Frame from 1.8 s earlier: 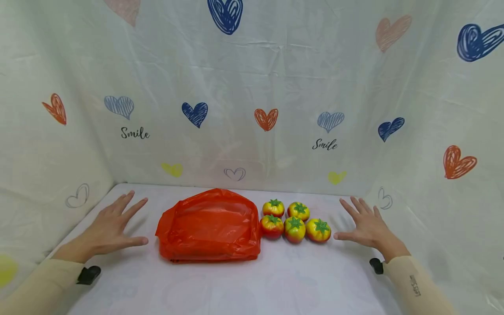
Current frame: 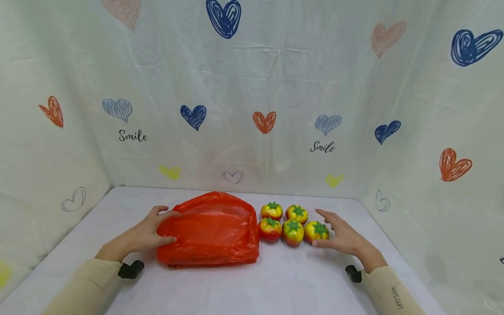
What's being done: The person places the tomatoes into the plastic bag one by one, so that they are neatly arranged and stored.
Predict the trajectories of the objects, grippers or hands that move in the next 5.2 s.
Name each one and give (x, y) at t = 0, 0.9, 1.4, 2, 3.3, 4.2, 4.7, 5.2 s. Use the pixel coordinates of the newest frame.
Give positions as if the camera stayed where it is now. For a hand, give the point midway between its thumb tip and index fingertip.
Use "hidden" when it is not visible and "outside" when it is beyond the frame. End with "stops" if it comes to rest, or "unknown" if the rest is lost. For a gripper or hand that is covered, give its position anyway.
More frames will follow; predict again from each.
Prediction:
right hand: (313, 228) (310, 230) (310, 231) (310, 232) (312, 227) (309, 224) (306, 225) (302, 226)

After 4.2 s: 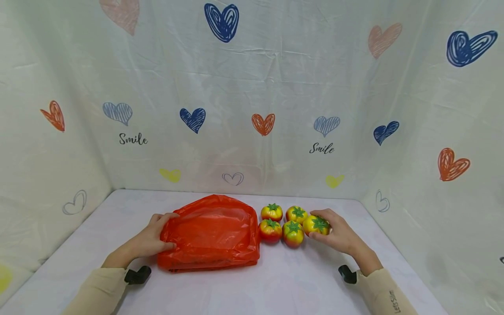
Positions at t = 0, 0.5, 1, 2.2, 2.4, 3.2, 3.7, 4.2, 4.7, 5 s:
yellow-red tomato: (316, 227) (313, 227) (310, 227) (267, 218) (261, 217) (228, 212) (211, 211) (198, 212) (193, 217) (192, 218)
right hand: (308, 225) (306, 226) (301, 228) (258, 220) (251, 219) (216, 216) (201, 215) (187, 217) (183, 220) (181, 223)

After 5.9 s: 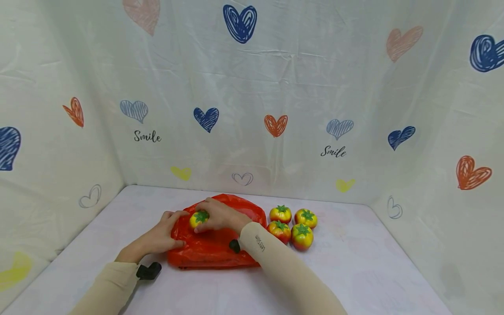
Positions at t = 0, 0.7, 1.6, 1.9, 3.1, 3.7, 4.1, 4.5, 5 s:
right hand: (189, 224) (188, 223) (207, 218) (215, 220) (251, 227) (273, 227) (287, 230) (295, 234) (301, 237)

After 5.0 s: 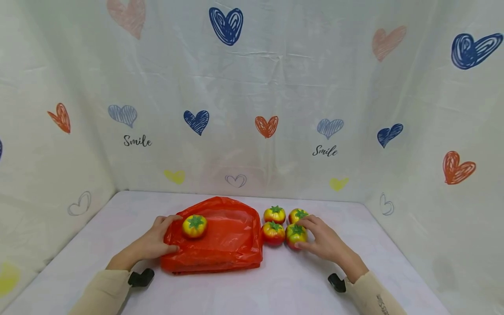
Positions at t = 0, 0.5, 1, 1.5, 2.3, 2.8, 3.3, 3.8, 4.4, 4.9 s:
yellow-red tomato: (296, 236) (296, 236) (296, 237) (297, 237) (297, 235) (300, 232) (300, 229) (297, 229) (287, 227) (273, 222)
right hand: (295, 237) (294, 238) (292, 238) (293, 238) (293, 237) (297, 234) (298, 231) (295, 231) (283, 229) (270, 224)

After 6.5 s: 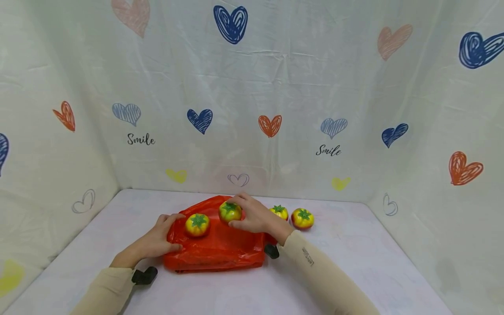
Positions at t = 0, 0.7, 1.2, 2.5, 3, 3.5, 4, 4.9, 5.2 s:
yellow-red tomato: (230, 213) (222, 211) (221, 215) (222, 218) stops
right hand: (224, 216) (217, 216) (215, 220) (217, 222) (219, 217) (226, 216) (235, 221) (253, 225) (259, 227)

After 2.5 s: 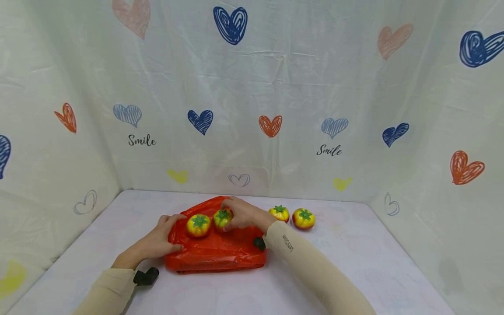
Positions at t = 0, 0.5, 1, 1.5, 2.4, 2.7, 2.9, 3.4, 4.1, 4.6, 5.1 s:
right hand: (217, 222) (220, 218) (227, 216) (236, 222) (254, 225) (260, 227) (265, 227) (279, 225) (294, 221) stops

